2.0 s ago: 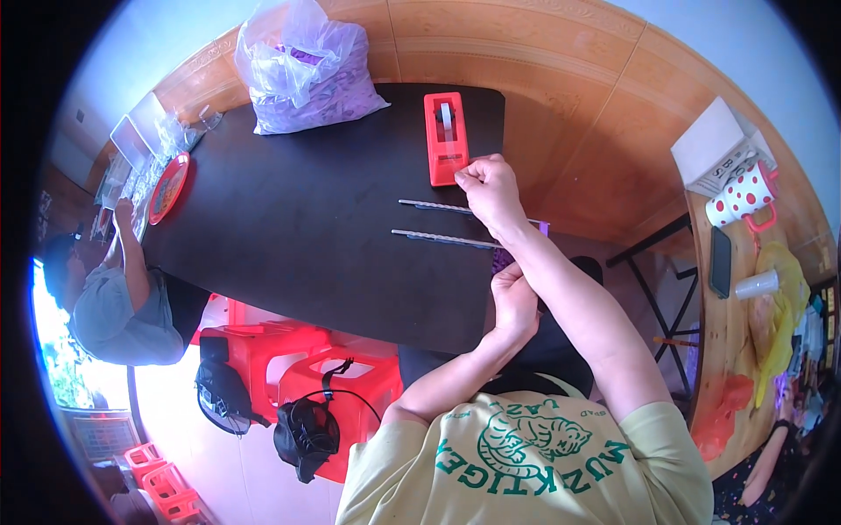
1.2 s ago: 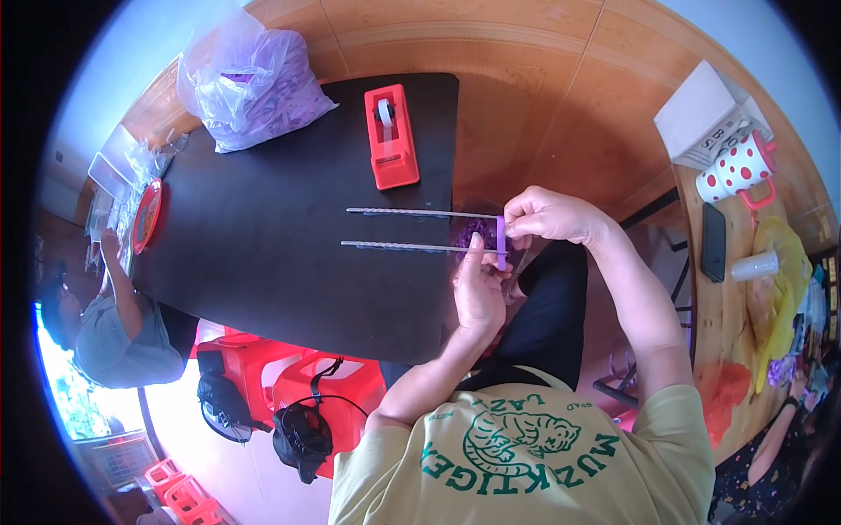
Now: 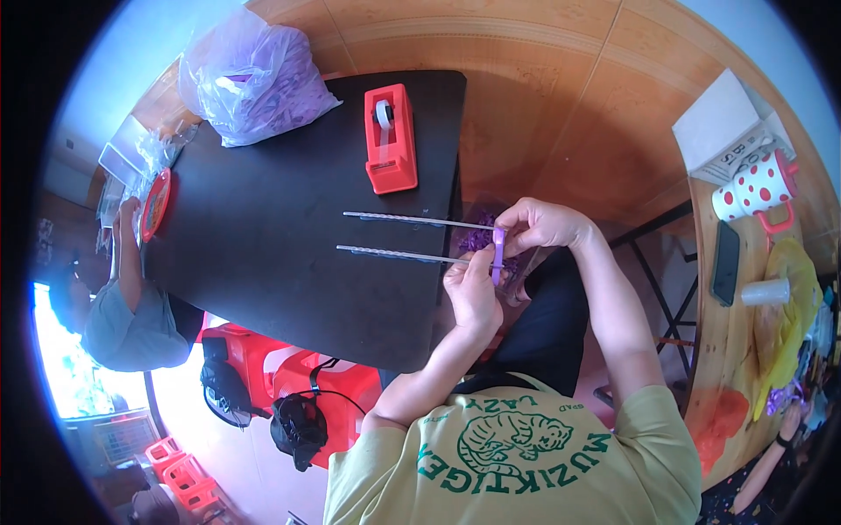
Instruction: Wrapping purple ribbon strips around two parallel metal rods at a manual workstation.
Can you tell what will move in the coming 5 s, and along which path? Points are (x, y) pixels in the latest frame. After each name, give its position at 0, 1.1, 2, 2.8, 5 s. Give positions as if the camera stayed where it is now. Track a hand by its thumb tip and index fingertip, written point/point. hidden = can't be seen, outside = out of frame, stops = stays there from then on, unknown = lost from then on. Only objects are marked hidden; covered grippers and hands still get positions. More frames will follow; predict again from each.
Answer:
left hand: (484, 249)/(492, 249) (493, 264)/(496, 270) (495, 264)/(500, 271) (499, 255)/(499, 271) (493, 259)/(493, 270)
right hand: (507, 255)/(501, 253) (533, 235)/(528, 226) (493, 241)/(499, 243) (489, 240)/(501, 239) (507, 239)/(497, 244)

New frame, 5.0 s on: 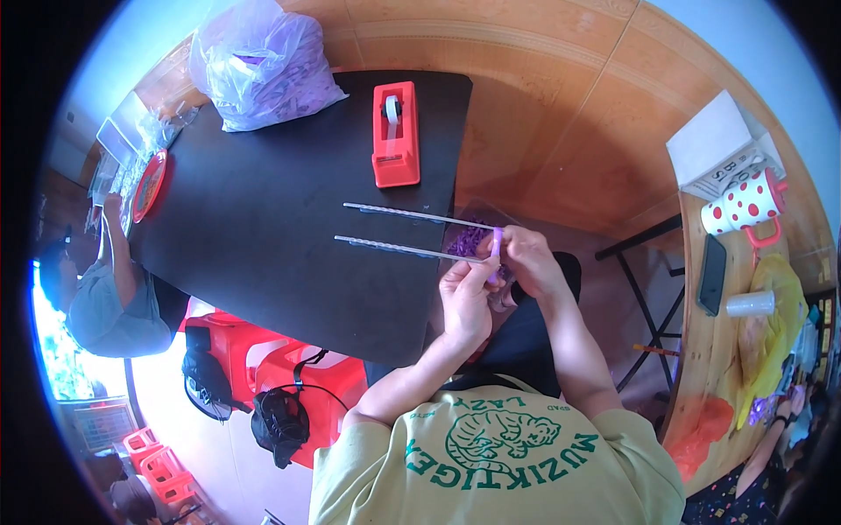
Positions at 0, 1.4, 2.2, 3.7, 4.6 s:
folded purple ribbon strip: (495, 252) (523, 224) hidden hidden hidden
small purple ribbon bundle: hidden hidden hidden (221, 165) (195, 178)
left hand: (491, 258)/(491, 269) (447, 422)/(471, 409) (269, 37)/(269, 34) (219, 216)/(216, 179) (242, 208)/(245, 182)
right hand: (505, 240)/(495, 244) (521, 226)/(530, 210) (543, 290)/(542, 288) (531, 226)/(523, 212) (275, 185)/(259, 180)

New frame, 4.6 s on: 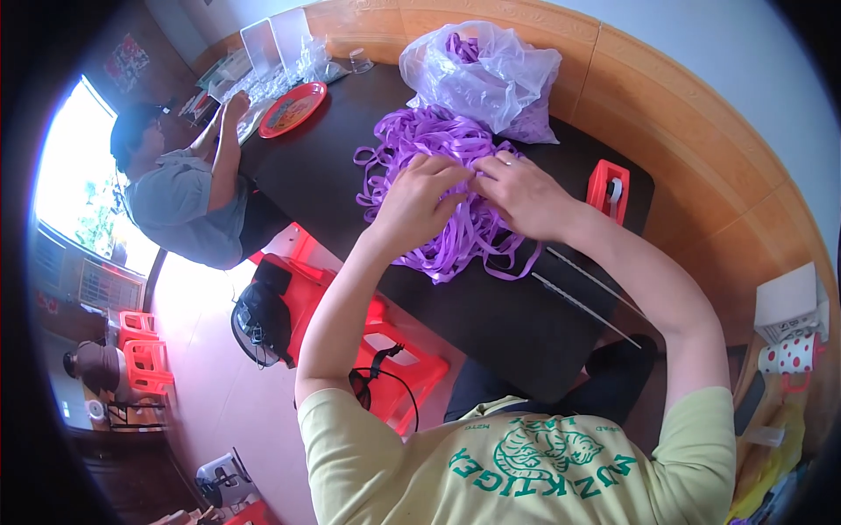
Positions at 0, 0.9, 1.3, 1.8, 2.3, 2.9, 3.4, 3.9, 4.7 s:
large purple ribbon bundle: (467, 230) (502, 183) (504, 182) (497, 207) (481, 203) (463, 222) (481, 217) (482, 207) (461, 202)
small purple ribbon bundle: (414, 144) (398, 157) (380, 131) (376, 140) stops
left hand: (455, 203)/(470, 181) (376, 176)/(377, 149) (352, 110)/(350, 103) (464, 199)/(477, 148) (450, 210)/(451, 177) (448, 214)/(451, 188) (463, 209)/(460, 169) (455, 209)/(447, 177) (450, 182)/(433, 161)
right hand: (495, 199)/(481, 186) (517, 149)/(484, 120) (517, 138)/(509, 115) (521, 160)/(509, 144) (535, 166)/(519, 154) (492, 194)/(480, 186) (493, 147)/(487, 144) (513, 114)/(507, 108) (464, 169)/(456, 150)

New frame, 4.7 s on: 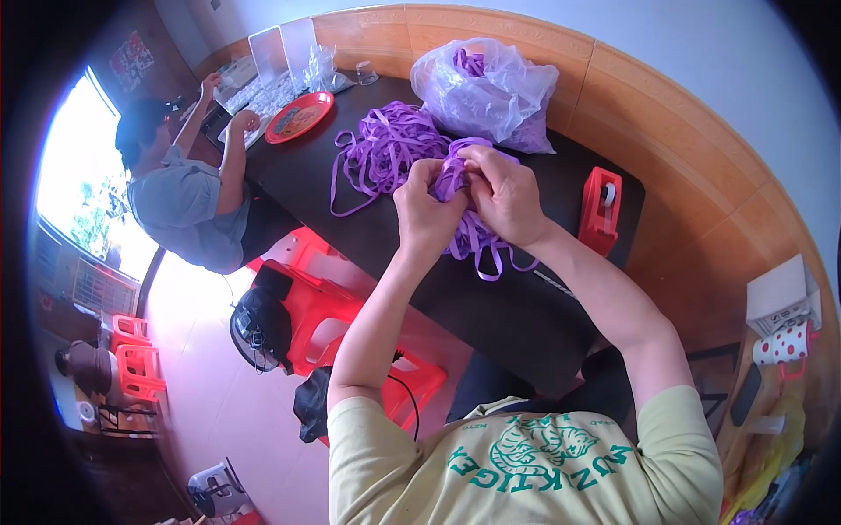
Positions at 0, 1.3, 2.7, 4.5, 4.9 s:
large purple ribbon bundle: (470, 203) (451, 184) (500, 196) (484, 198) (472, 201)
long purple ribbon strip: (491, 265) (491, 265) (491, 265) (508, 281) (513, 279)
left hand: (460, 186)/(444, 166) (426, 172)/(420, 149) (440, 222)/(417, 220) (466, 229)/(463, 193) (500, 256)/(501, 243)
right hand: (474, 173)/(468, 154) (515, 194)/(508, 186) (507, 162)/(493, 150) (520, 257)/(514, 252) (522, 258)/(519, 249)

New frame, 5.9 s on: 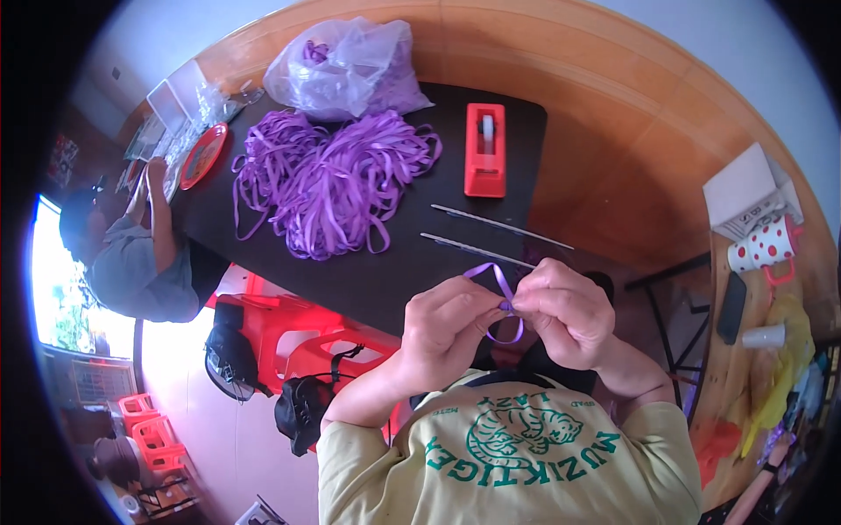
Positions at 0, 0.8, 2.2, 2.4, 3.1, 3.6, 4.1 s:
long purple ribbon strip: (503, 303) (588, 316) (578, 263) (566, 258) (556, 278) (567, 273) (572, 286)
left hand: (496, 309)/(498, 303) (559, 326)/(573, 313) (567, 290)/(573, 288) (555, 284)/(560, 279) (549, 293)/(554, 294) (551, 325)/(551, 319) (540, 292)/(560, 275)
right hand: (526, 304)/(521, 302) (587, 328)/(589, 317) (573, 241)/(580, 247) (562, 236)/(569, 245) (546, 306)/(541, 302) (549, 295)/(542, 293) (552, 306)/(549, 312)

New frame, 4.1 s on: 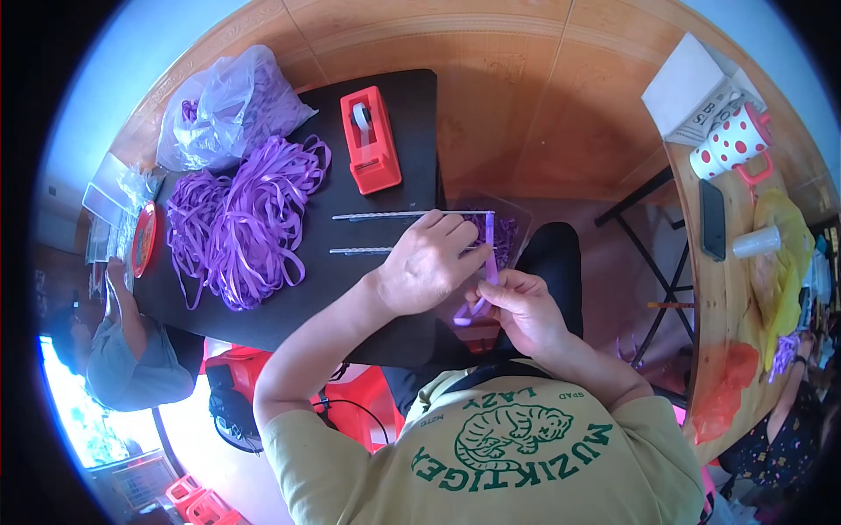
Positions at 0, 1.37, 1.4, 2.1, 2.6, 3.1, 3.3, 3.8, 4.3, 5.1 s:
long purple ribbon strip: (490, 260) (487, 260) (488, 260) (486, 273) (492, 224) (486, 212) (484, 216) (485, 232) (485, 246) (487, 241)
left hand: (467, 272)/(484, 248) (484, 299)/(498, 297) (485, 300)/(498, 298) (476, 333)/(494, 332) (480, 150)/(498, 171) (500, 346)/(511, 338) (487, 317)/(491, 306) (479, 228)/(487, 214) (481, 267)/(490, 264) (481, 263)/(481, 249)
right hand: (488, 283)/(485, 291) (492, 347)/(486, 335) (499, 337)/(493, 324) (484, 282)/(484, 275) (481, 218)/(492, 219) (475, 175)/(483, 184) (477, 185)/(482, 192) (484, 235)/(482, 242) (500, 290)/(501, 288) (488, 272)/(482, 277)

